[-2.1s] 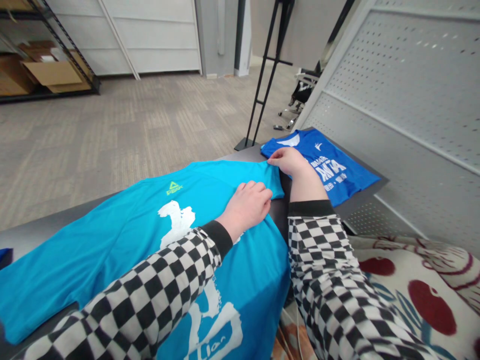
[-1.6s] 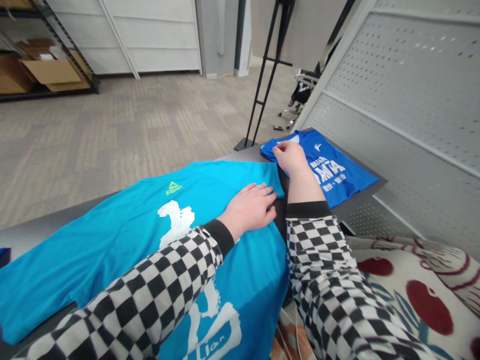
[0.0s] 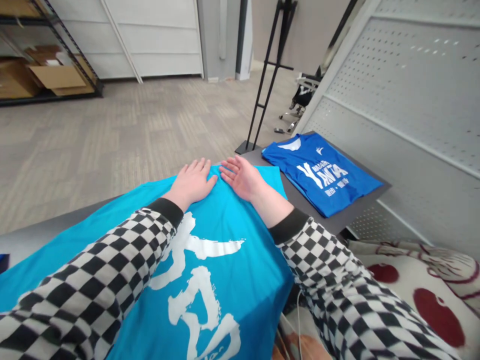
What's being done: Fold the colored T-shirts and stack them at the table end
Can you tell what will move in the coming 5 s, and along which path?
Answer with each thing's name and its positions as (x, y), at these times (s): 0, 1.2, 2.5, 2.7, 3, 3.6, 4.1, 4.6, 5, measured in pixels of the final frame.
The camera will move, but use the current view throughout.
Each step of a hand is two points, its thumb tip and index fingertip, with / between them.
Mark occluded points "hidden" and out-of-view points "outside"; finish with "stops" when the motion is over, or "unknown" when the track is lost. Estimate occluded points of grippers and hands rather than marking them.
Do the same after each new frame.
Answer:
left hand: (216, 175)/(210, 160) (218, 175)/(209, 160) (234, 190)/(227, 170) (184, 208)/(176, 187) (143, 215)/(121, 195) (159, 210)/(146, 188) (159, 202)/(149, 185) (198, 212)/(185, 187) (212, 213)/(199, 187)
right hand: (237, 155)/(229, 154) (278, 156)/(268, 156) (273, 154)/(261, 154) (271, 153)/(260, 153) (270, 153)/(258, 152) (269, 152)/(258, 153) stops

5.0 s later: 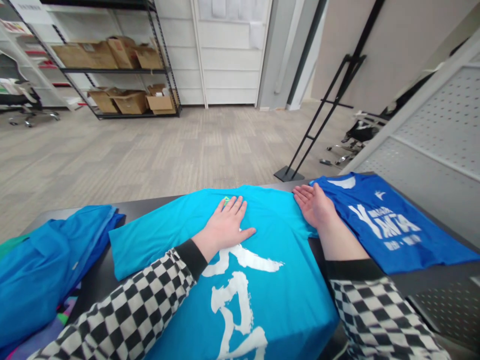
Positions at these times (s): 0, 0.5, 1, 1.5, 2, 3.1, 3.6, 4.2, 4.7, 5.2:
left hand: (257, 228)/(248, 202) (267, 220)/(264, 202) (285, 246)/(280, 219) outside (275, 254)/(273, 225) (262, 235)/(260, 215) (234, 206)/(223, 191) (271, 208)/(262, 190) (276, 207)/(275, 191) (257, 200)/(247, 185)
right hand: (316, 184)/(305, 184) (315, 184)/(305, 184) (314, 183)/(306, 184) (314, 183)/(305, 184) (315, 180)/(306, 183) (315, 178)/(305, 183) (314, 180)/(303, 183) (314, 179)/(304, 183) (299, 183)/(287, 183) (305, 183)/(291, 184)

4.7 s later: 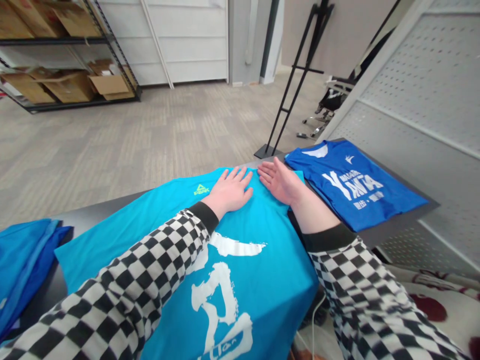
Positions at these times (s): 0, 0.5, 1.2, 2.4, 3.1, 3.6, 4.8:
turquoise T-shirt with white calligraphy: (214, 262) (214, 260) (210, 275) (203, 269) (201, 270) (198, 269) (215, 264)
left hand: (252, 187)/(250, 170) (229, 182)/(219, 168) (140, 260)/(140, 234) (126, 269)/(135, 242) (126, 231)/(121, 210) (107, 239)/(87, 222) (124, 243)/(113, 219)
right hand: (273, 157)/(261, 160) (278, 157)/(265, 160) (254, 165)/(256, 163) (170, 197)/(183, 174) (133, 217)/(147, 191) (131, 217)/(148, 191) (248, 198)/(259, 181)

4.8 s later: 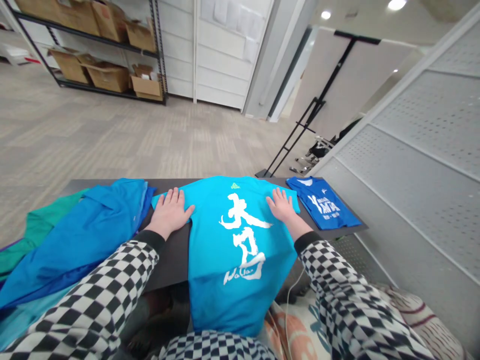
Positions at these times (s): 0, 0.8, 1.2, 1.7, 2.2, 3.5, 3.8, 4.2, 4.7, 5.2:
left hand: (192, 205)/(181, 190) (235, 216)/(229, 199) (236, 218)/(228, 201) (239, 234)/(229, 211) (234, 244)/(223, 220) (228, 254)/(216, 227) (221, 259)/(221, 237) (179, 302)/(176, 296) (200, 290)/(198, 286) (211, 326)/(203, 328)
right hand: (267, 197)/(272, 190) (247, 211)/(252, 197) (247, 212)/(253, 198) (255, 220)/(260, 204) (256, 231)/(262, 213) (270, 237)/(273, 218) (280, 234)/(279, 218) (307, 256)/(304, 253) (292, 270)/(282, 263) (299, 291)/(296, 287)

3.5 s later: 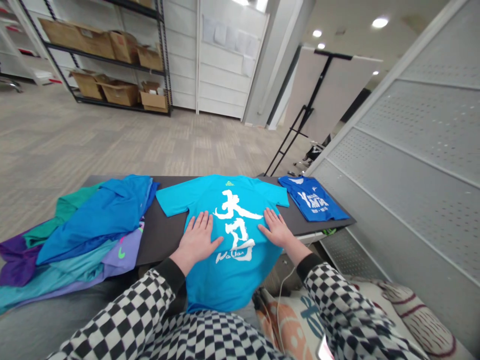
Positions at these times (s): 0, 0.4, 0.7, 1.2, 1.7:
left hand: (221, 237)/(211, 216) (213, 238)/(214, 222) (177, 275)/(175, 274) (195, 264)/(194, 264) (203, 292)/(197, 299)
right hand: (259, 225)/(263, 211) (268, 222)/(268, 209) (293, 242)/(292, 242) (279, 254)/(272, 250) (286, 274)/(284, 272)

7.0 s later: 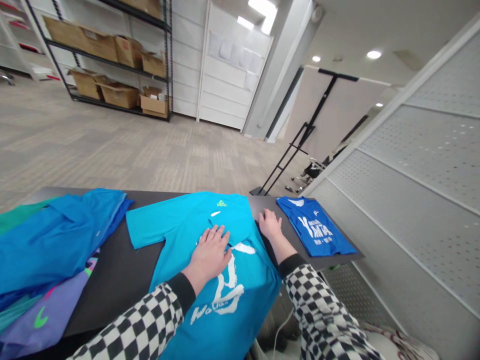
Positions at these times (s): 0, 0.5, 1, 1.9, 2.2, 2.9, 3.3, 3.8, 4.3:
left hand: (230, 248)/(230, 233) (248, 244)/(256, 235) (248, 241)/(253, 239) (245, 240)/(249, 235) (243, 234)/(245, 228) (232, 243)/(230, 243) (233, 226)/(228, 217) (239, 238)/(233, 215) (252, 249)/(250, 231)
right hand: (261, 215)/(261, 211) (278, 287)/(280, 286) (279, 322)/(277, 316) outside outside outside outside outside unknown

